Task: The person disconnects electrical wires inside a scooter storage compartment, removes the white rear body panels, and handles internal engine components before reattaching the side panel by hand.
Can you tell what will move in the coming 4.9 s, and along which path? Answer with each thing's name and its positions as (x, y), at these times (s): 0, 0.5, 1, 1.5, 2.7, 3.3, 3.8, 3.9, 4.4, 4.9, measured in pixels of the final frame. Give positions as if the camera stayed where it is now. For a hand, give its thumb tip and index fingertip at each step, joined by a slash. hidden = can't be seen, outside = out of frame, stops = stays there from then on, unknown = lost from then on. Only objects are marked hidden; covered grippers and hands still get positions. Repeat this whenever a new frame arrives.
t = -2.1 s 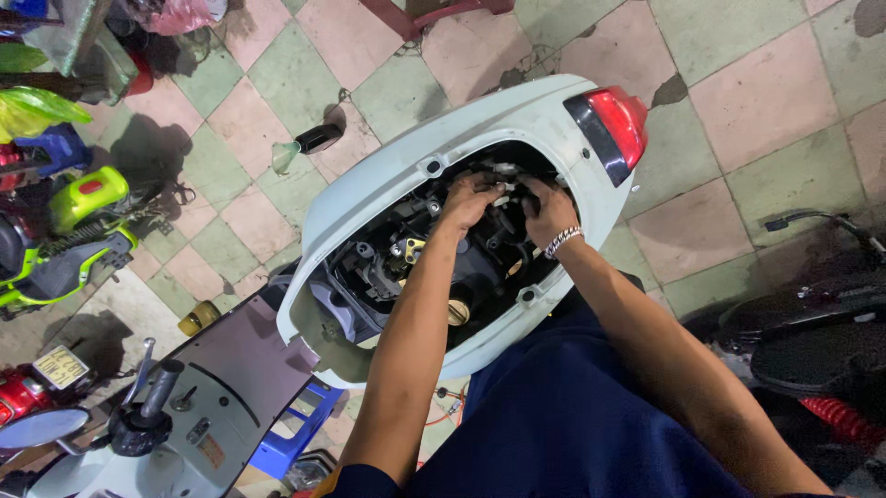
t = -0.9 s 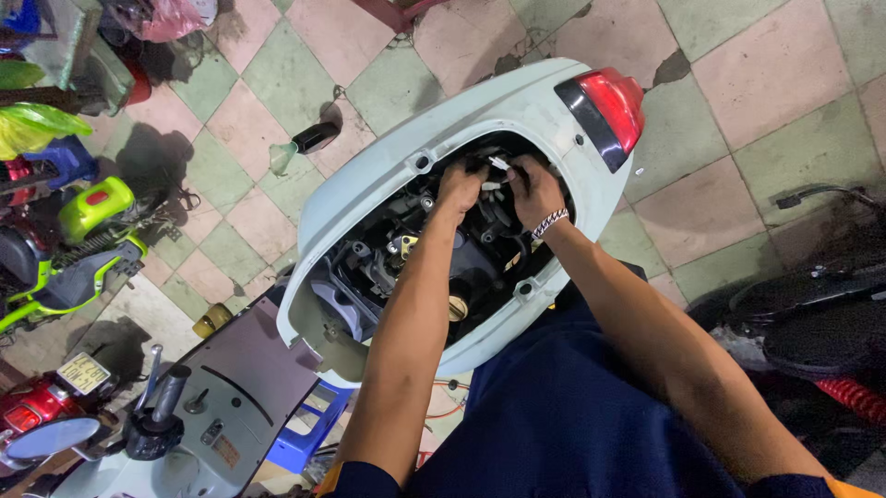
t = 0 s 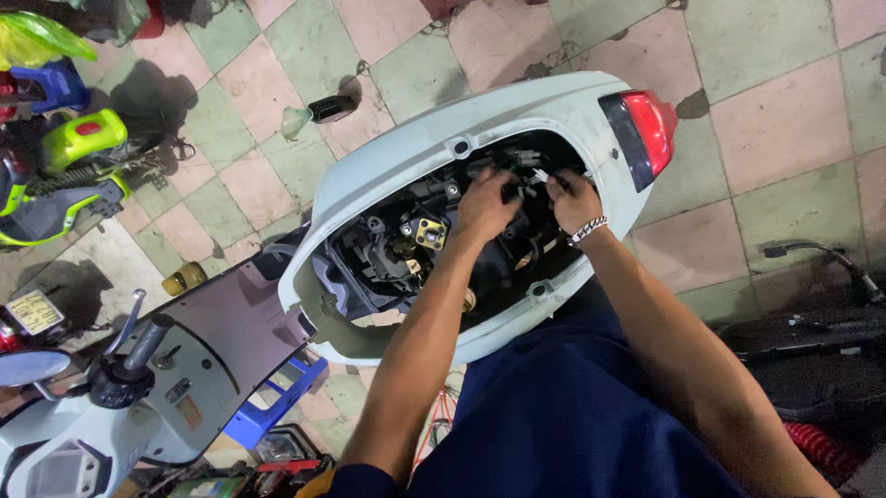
left hand: (519, 195)/(508, 172) (517, 181)/(505, 157) (521, 180)/(523, 159) (522, 179)/(521, 153) (521, 186)/(522, 173) (526, 176)/(519, 166) (543, 194)/(535, 175) (531, 183)/(526, 169) (515, 178)/(521, 169) (527, 174)/(517, 164)
right hand: (549, 180)/(548, 186) (550, 178)/(545, 186) (551, 177)/(544, 184) (550, 173)/(543, 185) (543, 179)/(540, 192) (548, 173)/(546, 181) (544, 162)/(540, 151) (540, 169)/(538, 163) (537, 180)/(545, 177) (539, 186)/(549, 189)

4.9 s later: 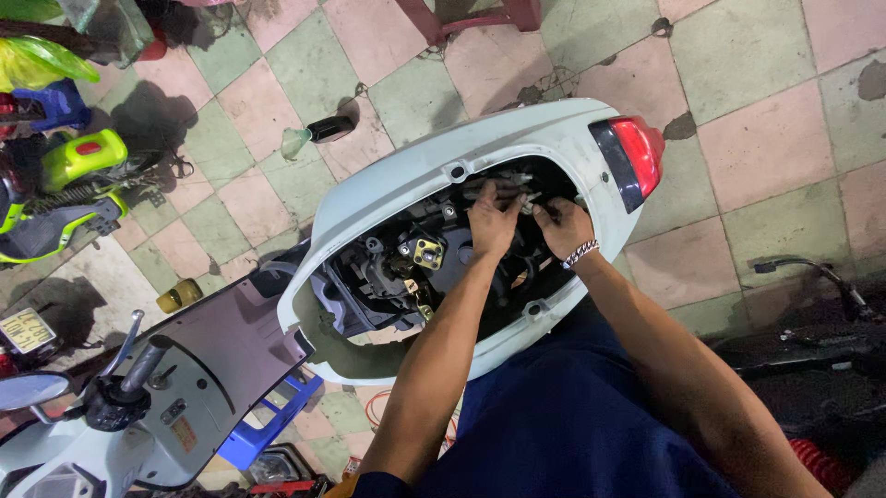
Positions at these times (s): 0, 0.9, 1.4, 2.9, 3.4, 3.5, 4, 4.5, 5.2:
white rear body shell with red tail light: (469, 241) (469, 241) (469, 241) (428, 256) (431, 232) stops
black wire bundle with white connectors: (525, 201) (539, 197) (520, 246) (520, 221) stops
left hand: (523, 196)/(514, 187) (536, 219)/(529, 197) (482, 325)/(475, 306) (488, 410)/(475, 394) (460, 422)/(450, 406) (456, 427)/(446, 410) (445, 441)/(436, 427) (338, 452)/(335, 439) (302, 443)/(304, 431)
right hand: (535, 207)/(545, 210) (537, 212)/(541, 210) (471, 253)/(469, 235) (409, 383)/(384, 365) (408, 377)/(380, 352) (403, 388)/(366, 374) (383, 475)/(350, 467) (246, 420)/(245, 407) (196, 358)/(200, 347)

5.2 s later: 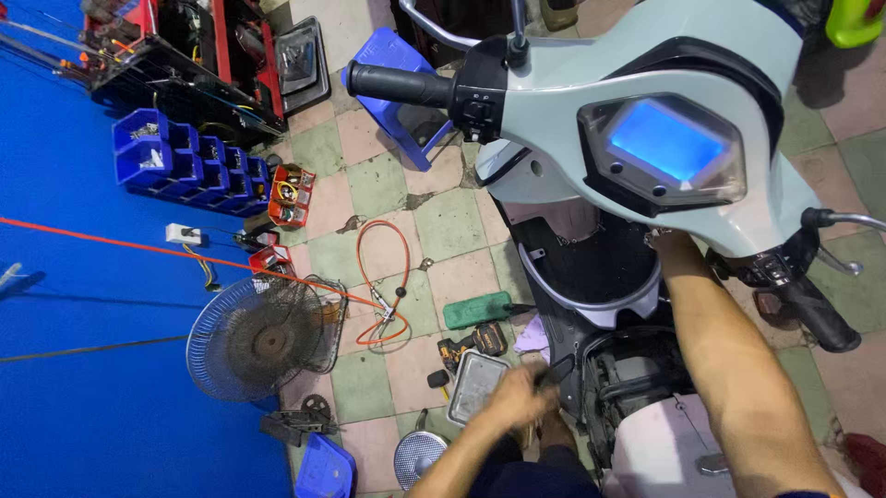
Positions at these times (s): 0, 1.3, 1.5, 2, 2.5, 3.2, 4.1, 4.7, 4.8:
left hand: (554, 392)/(552, 374) (463, 179)/(436, 97) (460, 179)/(436, 99) (474, 172)/(443, 100) (487, 198)/(441, 143) outside (512, 263)/(489, 224) (508, 171)/(444, 144) (496, 169)/(438, 141)
right hand: (637, 185)/(642, 183) (773, 258)/(846, 190) (772, 258)/(842, 189) (778, 264)/(843, 195) (755, 306)/(849, 287) outside (550, 497)/(573, 472) outside/(625, 489) outside/(629, 495)

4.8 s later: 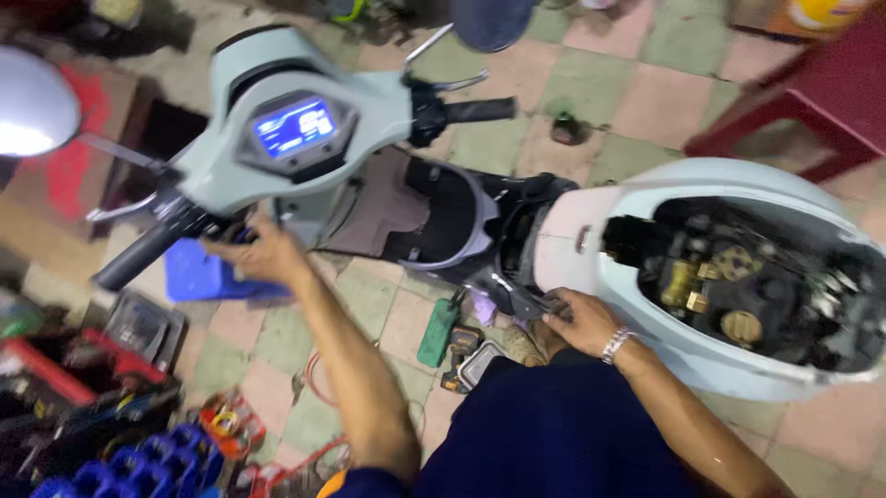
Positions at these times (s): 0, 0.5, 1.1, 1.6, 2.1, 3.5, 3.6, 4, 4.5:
left hand: (251, 217)/(196, 237) (530, 245)/(531, 241) (261, 260)/(192, 267) (226, 224)/(159, 209) (230, 225)/(138, 208) (568, 286)/(564, 279) (535, 268)/(532, 256) (313, 281)/(298, 272) (247, 227)/(169, 232)
right hand: (547, 319)/(549, 300) (605, 280)/(606, 270) (439, 198)/(441, 165) (452, 147)/(463, 93) (429, 143)/(454, 94) (597, 263)/(601, 258) (559, 243)/(562, 238) (449, 163)/(465, 94) (430, 135)/(445, 70)

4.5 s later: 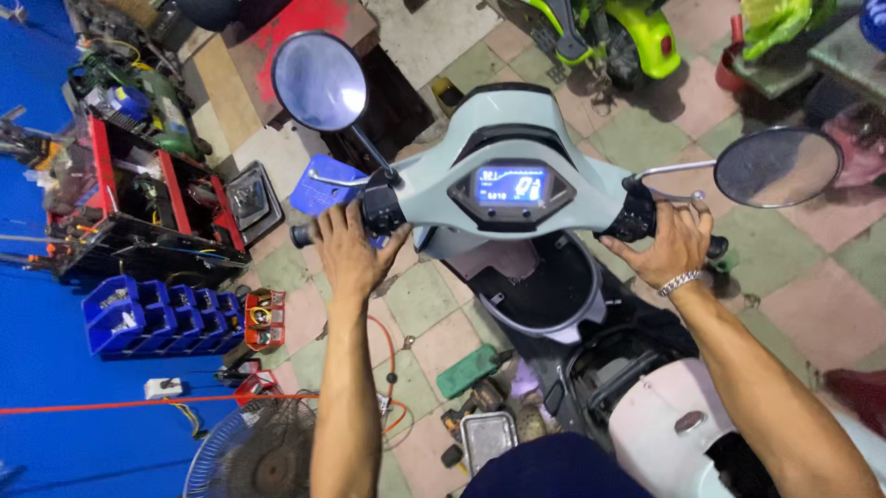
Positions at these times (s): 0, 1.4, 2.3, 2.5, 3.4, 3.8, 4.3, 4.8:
white rear body shell with red tail light: (727, 443) (727, 443) outside outside outside outside outside outside
white scooter with digital dashboard: (554, 297) (581, 302) stops
left hand: (409, 232)/(352, 200) (432, 296)/(382, 297) outside outside outside outside outside outside
right hand: (601, 242)/(653, 195) (633, 168)/(640, 99) outside outside outside outside outside outside

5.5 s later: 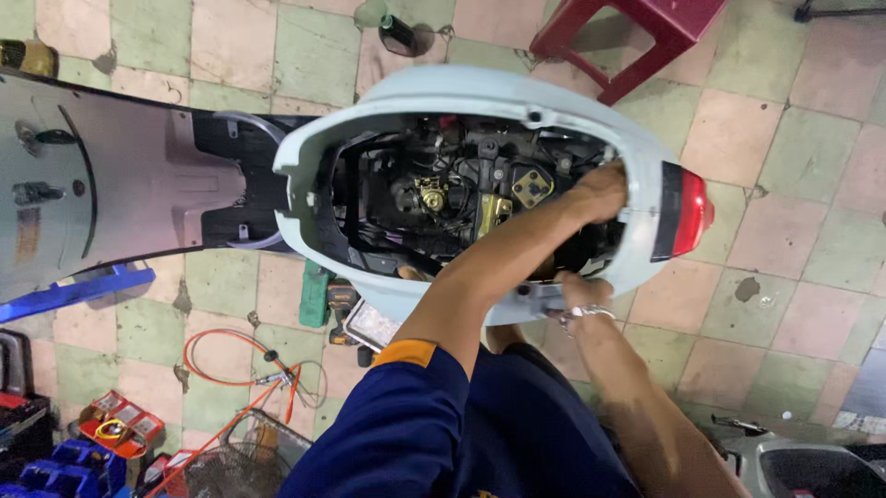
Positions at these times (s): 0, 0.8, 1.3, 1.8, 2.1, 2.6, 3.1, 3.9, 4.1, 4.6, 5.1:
white rear body shell with red tail light: (485, 194) (486, 194) (492, 197) (496, 208) (497, 204) (490, 205) (479, 193) (479, 196) (471, 197) (478, 198) (444, 211)
black wire bundle with white connectors: (609, 173) (587, 215) (587, 215) (587, 215) (587, 215) (587, 215) (575, 200) (597, 198) hidden hidden hidden
left hand: (614, 198)/(620, 195) (546, 239)/(547, 205) (471, 305)/(455, 283) (469, 314)/(452, 300) (460, 308)/(452, 291) (466, 306)/(448, 291) (564, 218)/(579, 199) (428, 239)/(390, 222) (379, 254)/(333, 254) (379, 259)/(356, 255) (413, 256)/(364, 274)
right hand: (559, 273)/(567, 274) (587, 268)/(596, 260) (585, 271)/(605, 260) (578, 278)/(629, 259) (571, 288)/(612, 272) (579, 264)/(636, 242) (582, 265)/(626, 243) (575, 266)/(628, 239) (574, 258)/(628, 241) (583, 271)/(632, 253) (499, 231)/(520, 184)

